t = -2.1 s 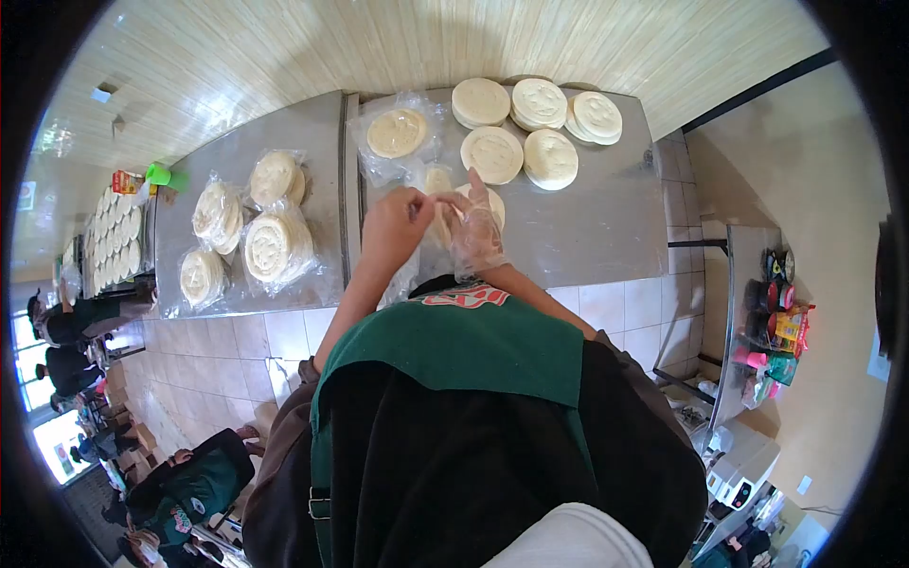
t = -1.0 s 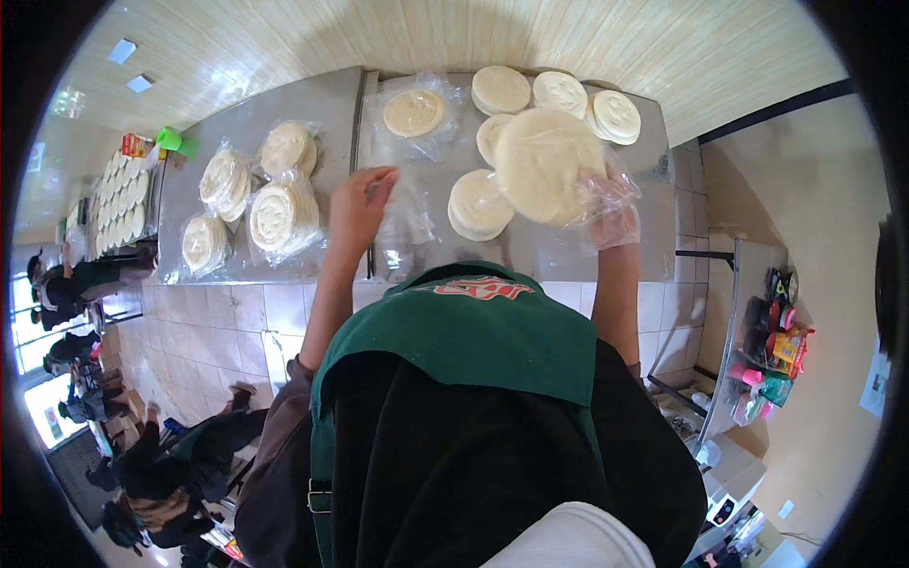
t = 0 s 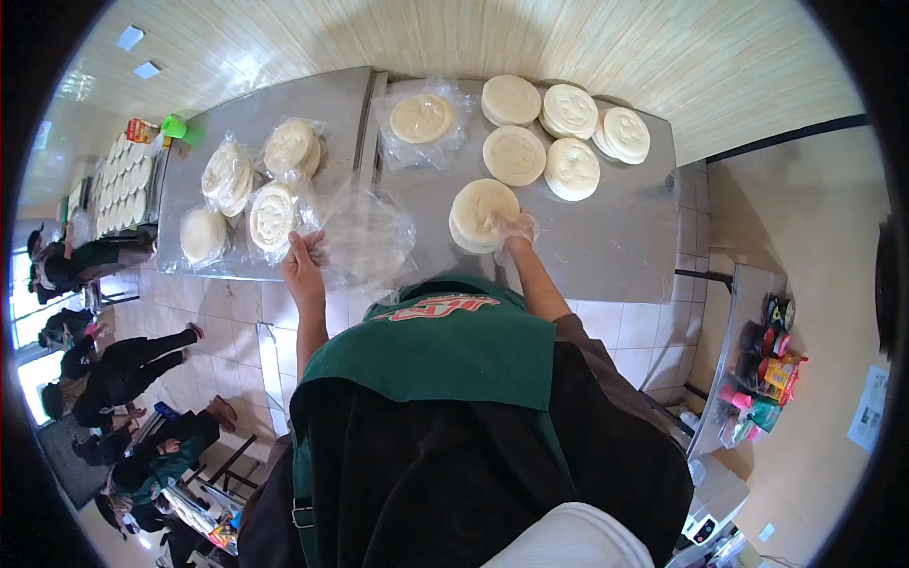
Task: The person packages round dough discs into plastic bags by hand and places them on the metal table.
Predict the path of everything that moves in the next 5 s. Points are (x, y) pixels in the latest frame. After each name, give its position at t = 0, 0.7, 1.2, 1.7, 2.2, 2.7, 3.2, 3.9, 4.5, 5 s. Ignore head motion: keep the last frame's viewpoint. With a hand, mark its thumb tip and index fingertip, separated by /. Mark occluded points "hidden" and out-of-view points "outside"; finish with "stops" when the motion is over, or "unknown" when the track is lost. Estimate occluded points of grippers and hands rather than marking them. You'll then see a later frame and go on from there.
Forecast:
round dough disc: (487, 212) (463, 213) (486, 212) (638, 221) (626, 176) stops
stack of dough discs: (480, 223) (462, 215) (484, 211) (627, 217) (621, 180) stops
clear plastic bag: (364, 239) (366, 233) (365, 236) (402, 229) (436, 225) (418, 214) (369, 210) (373, 190) (387, 144) (412, 111)
yellowish dough disc in plastic: (422, 118) (422, 118) (422, 118) (422, 118) (422, 118) (422, 118) (422, 118) (422, 118) (424, 105) (450, 68)
left hand: (293, 234)/(320, 236) (298, 236)/(322, 239) (301, 240)/(324, 241) (320, 238)/(341, 240) (368, 242)/(377, 240) (390, 189)/(397, 202) (351, 196)/(354, 198) (355, 176)/(364, 175) (322, 119)/(333, 112) (393, 126)/(392, 124)
right hand: (495, 216)/(517, 211) (467, 223)/(471, 225) (491, 233)/(499, 197) (646, 232)/(641, 228) (602, 182)/(625, 177) (438, 168)/(443, 151) (460, 196)/(483, 179) (392, 176)/(400, 176) (425, 117)/(447, 111) (473, 64)/(492, 72)

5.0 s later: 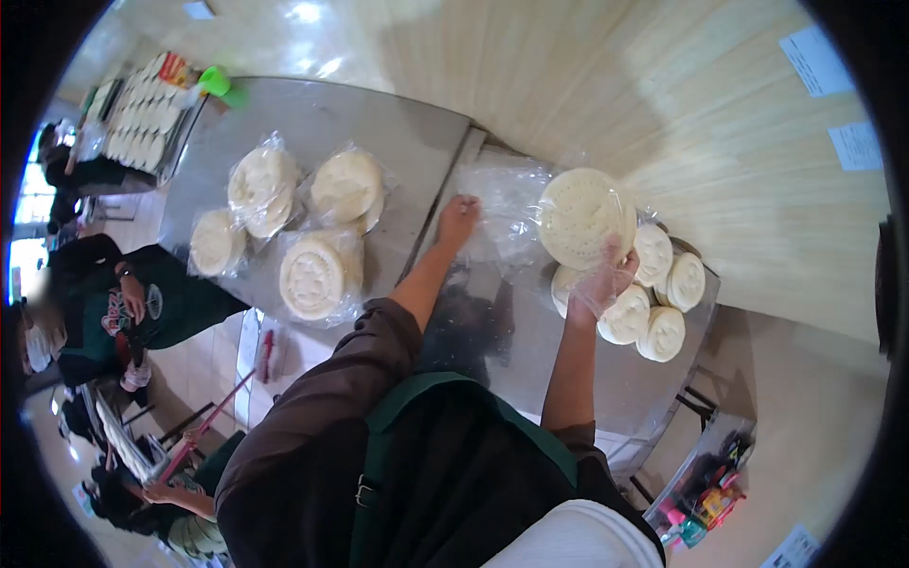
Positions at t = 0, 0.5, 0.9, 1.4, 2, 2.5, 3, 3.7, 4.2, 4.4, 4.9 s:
yellowish dough disc in plastic: (585, 217) (503, 212) stops
round dough disc: (345, 186) (341, 187) (392, 179) (477, 339) (561, 396) (545, 435) (546, 447) (562, 431) (471, 390) (485, 407) (487, 358)
clear plastic bag: (345, 183) (342, 184) (393, 175) (482, 323) (551, 368) (536, 393) (534, 390) (536, 375) (464, 347) (474, 361) (413, 332)
left hand: (475, 209)/(474, 204) (388, 194)/(385, 177) (329, 172)/(347, 174) (385, 312)/(382, 277) (521, 387)/(518, 362) (512, 381)/(519, 378) (481, 376)/(486, 354) (486, 366)/(490, 364) (521, 403)/(515, 394) (499, 415)/(497, 398) (360, 318)/(374, 318)
right hand: (615, 236)/(622, 238) (522, 222)/(546, 218) (507, 283)/(519, 270) (497, 356)/(517, 321) (642, 387)/(627, 375) (630, 409)/(608, 401) (631, 416)/(608, 407) (645, 407)/(627, 396) (505, 380)/(505, 363) (487, 380)/(510, 339) (505, 357)/(513, 339)

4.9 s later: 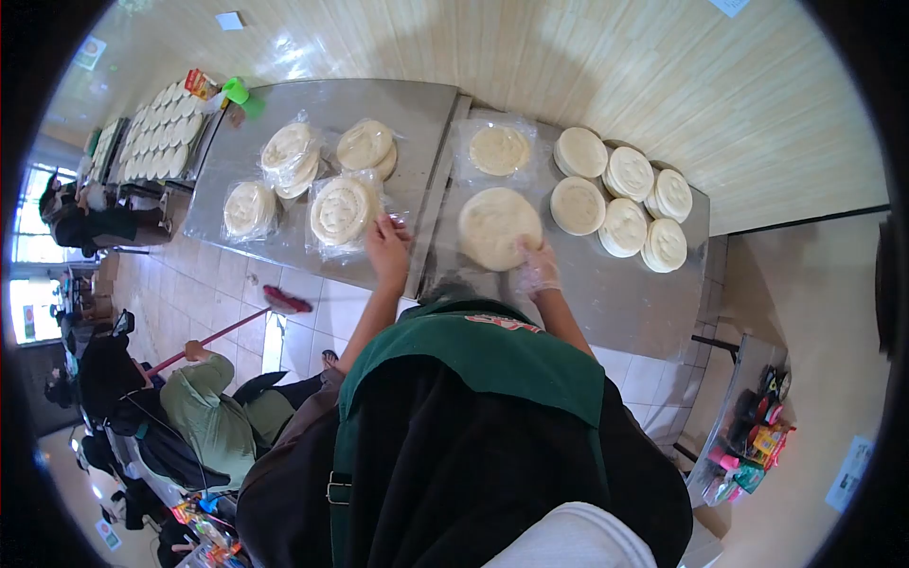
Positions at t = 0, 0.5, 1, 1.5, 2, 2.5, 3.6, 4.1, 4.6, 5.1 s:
round dough disc: (500, 229) (522, 265) stops
clear plastic bag: (433, 248) (349, 255) (422, 267) (445, 252) (462, 275) (481, 273) (478, 261) (497, 268) hidden hidden
round dough disc: (342, 210) (338, 206) (485, 236) (538, 211) (521, 204) (559, 217) (555, 230) (561, 241) (474, 257) (496, 256)
clear plastic bag: (345, 214) (342, 210) (476, 239) (532, 210) (517, 203) (552, 218) (544, 231) (548, 238) (469, 254) (482, 257)
left hand: (386, 214)/(398, 218) (304, 212)/(299, 216) (437, 196)/(449, 196) (439, 195)/(448, 194) (457, 184)/(463, 202) (488, 233)/(484, 226) (498, 206)/(480, 210) (509, 243)/(506, 233) (492, 256)/(485, 250) (484, 261)/(474, 253)
right hand: (517, 238)/(522, 231) (550, 263)/(560, 259) (517, 200)/(487, 199) (577, 204)/(576, 196) (600, 223)/(588, 198) (633, 224)/(616, 212) (630, 225)/(609, 225) (634, 228)/(614, 235) (705, 346)/(689, 321) (649, 318)/(642, 329)

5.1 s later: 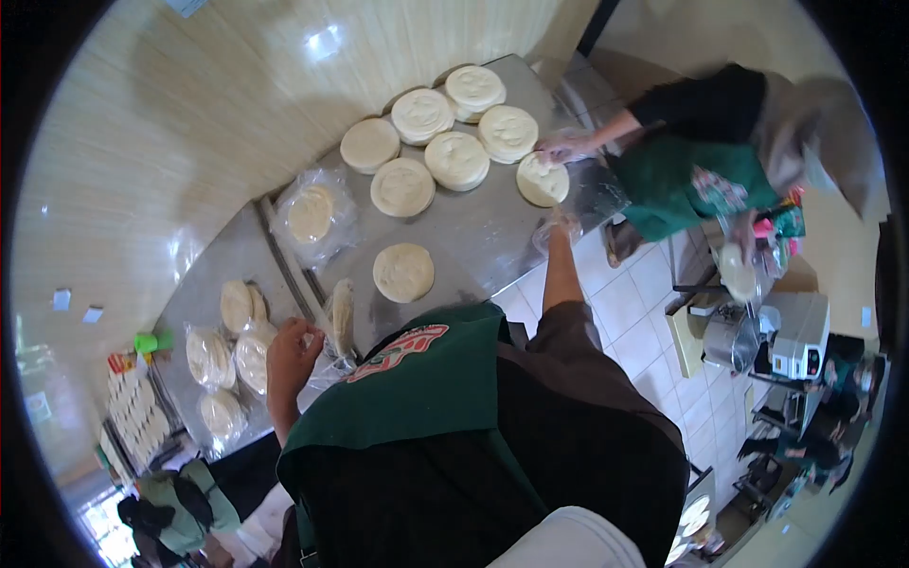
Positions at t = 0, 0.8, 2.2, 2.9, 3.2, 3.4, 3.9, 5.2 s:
round dough disc: (341, 315) (326, 345) (278, 311) (295, 287) (283, 315) (273, 330) (300, 275) (333, 314)
clear plastic bag: (337, 324) (323, 355) (286, 310) (312, 279) (293, 316) (284, 337) (302, 288) (331, 330)
round dough disc: (543, 179) (437, 242) (250, 390) (250, 390) (250, 390) (250, 390) (250, 390) hidden
left hand: (322, 337)/(314, 337) (312, 362)/(308, 368) (259, 351)/(270, 356) (248, 355)/(262, 347) (266, 313)/(281, 319) (286, 306)/(291, 321) (298, 323)/(293, 317) (284, 336)/(303, 325)
right hand: (554, 202)/(561, 214) (451, 242)/(466, 230) (301, 276)/(299, 267) (317, 225)/(313, 219) (319, 259)/(315, 234) (315, 325)/(296, 309) (323, 271)/(317, 222) (354, 286)/(350, 276)

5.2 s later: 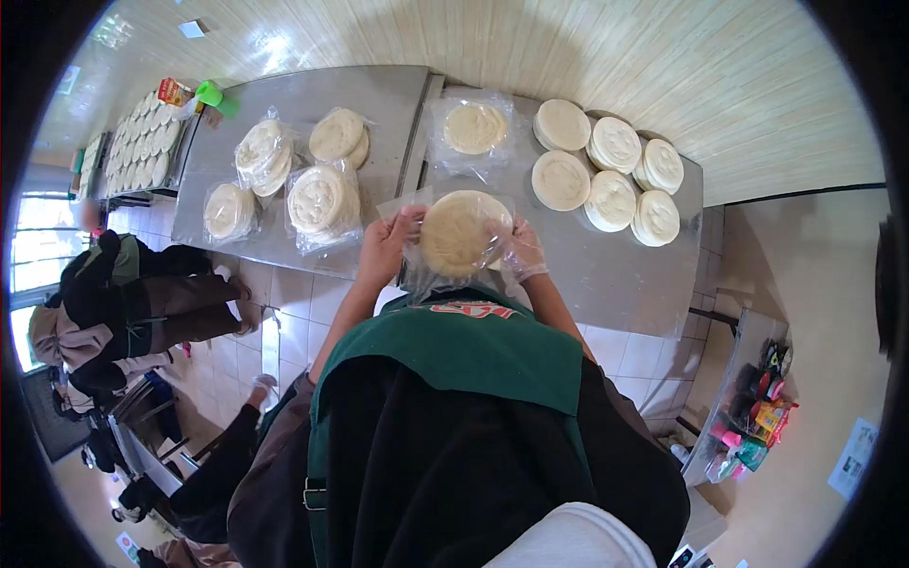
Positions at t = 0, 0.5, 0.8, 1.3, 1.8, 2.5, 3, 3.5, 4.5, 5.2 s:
round dough disc: (464, 233) (502, 234) (501, 237) stops
clear plastic bag: (443, 241) (403, 232) (434, 244) (363, 260) (319, 267) hidden hidden hidden hidden hidden
round dough disc: (317, 199) (317, 199) (317, 199) (317, 199) (321, 172) (481, 219) (491, 213) (510, 214) (539, 199) (554, 208)
clear plastic bag: (320, 204) (320, 204) (320, 204) (320, 204) (324, 178) (476, 221) (483, 216) (501, 218) (531, 202) (543, 211)
left hand: (406, 210)/(425, 215) (371, 208)/(384, 209) (419, 240)/(423, 229) (319, 280)/(325, 280) (284, 249)/(304, 247) (430, 173)/(437, 185) (417, 154)/(434, 168) (458, 181)/(453, 183) (459, 170)/(463, 185) (476, 185)/(463, 195)
right hand: (491, 225)/(490, 213) (513, 237)/(527, 235) (440, 248)/(448, 182) (351, 178)/(361, 186) (328, 212)/(319, 205) (518, 180)/(511, 188) (543, 192)/(535, 201) (548, 189)/(546, 196) (602, 177)/(591, 184) (610, 190)/(603, 202)

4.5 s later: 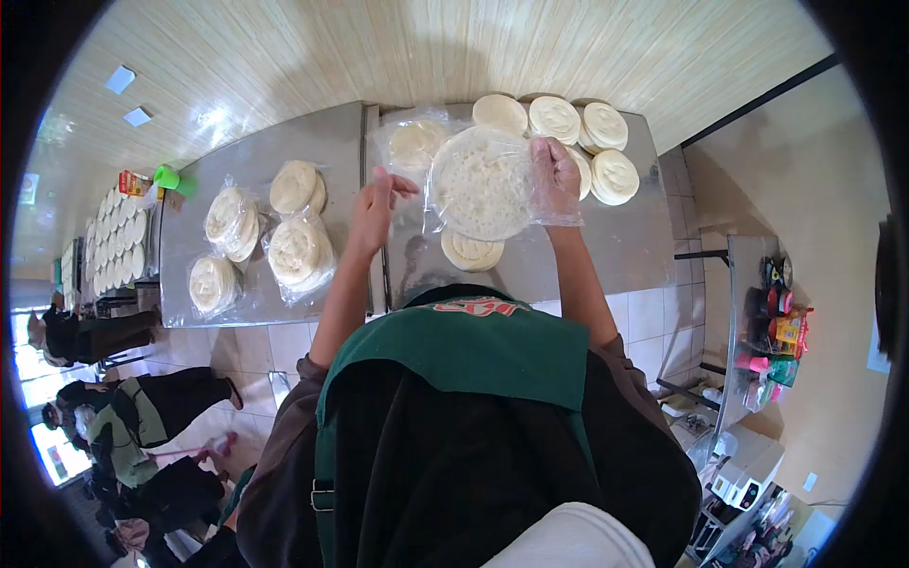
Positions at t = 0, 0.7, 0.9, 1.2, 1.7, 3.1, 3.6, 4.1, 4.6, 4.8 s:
round dough disc: (484, 183) (501, 187) (498, 190) (512, 196) (410, 225) (487, 210) (465, 233) (458, 227) (552, 226) (592, 226)
clear plastic bag: (477, 187) (490, 193) (489, 196) (488, 205) (414, 243) (360, 211) (344, 241) (349, 233) (367, 248) (388, 239)
left hand: (404, 179)/(412, 193) (425, 190)/(417, 204) (449, 193)/(437, 204) (438, 208)/(429, 212) (457, 226)/(442, 232) (299, 227)/(323, 221) (293, 261)/(314, 255) (307, 250)/(328, 246) (332, 249)/(351, 247) (351, 241)/(369, 240)
right hand: (536, 144)/(528, 155) (545, 152)/(543, 166) (540, 158)/(539, 174) (552, 149)/(544, 155) (451, 236)/(449, 214) (499, 217)/(499, 213) (468, 241)/(480, 243) (415, 246)/(408, 227) (521, 240)/(517, 229) (558, 237)/(557, 229)

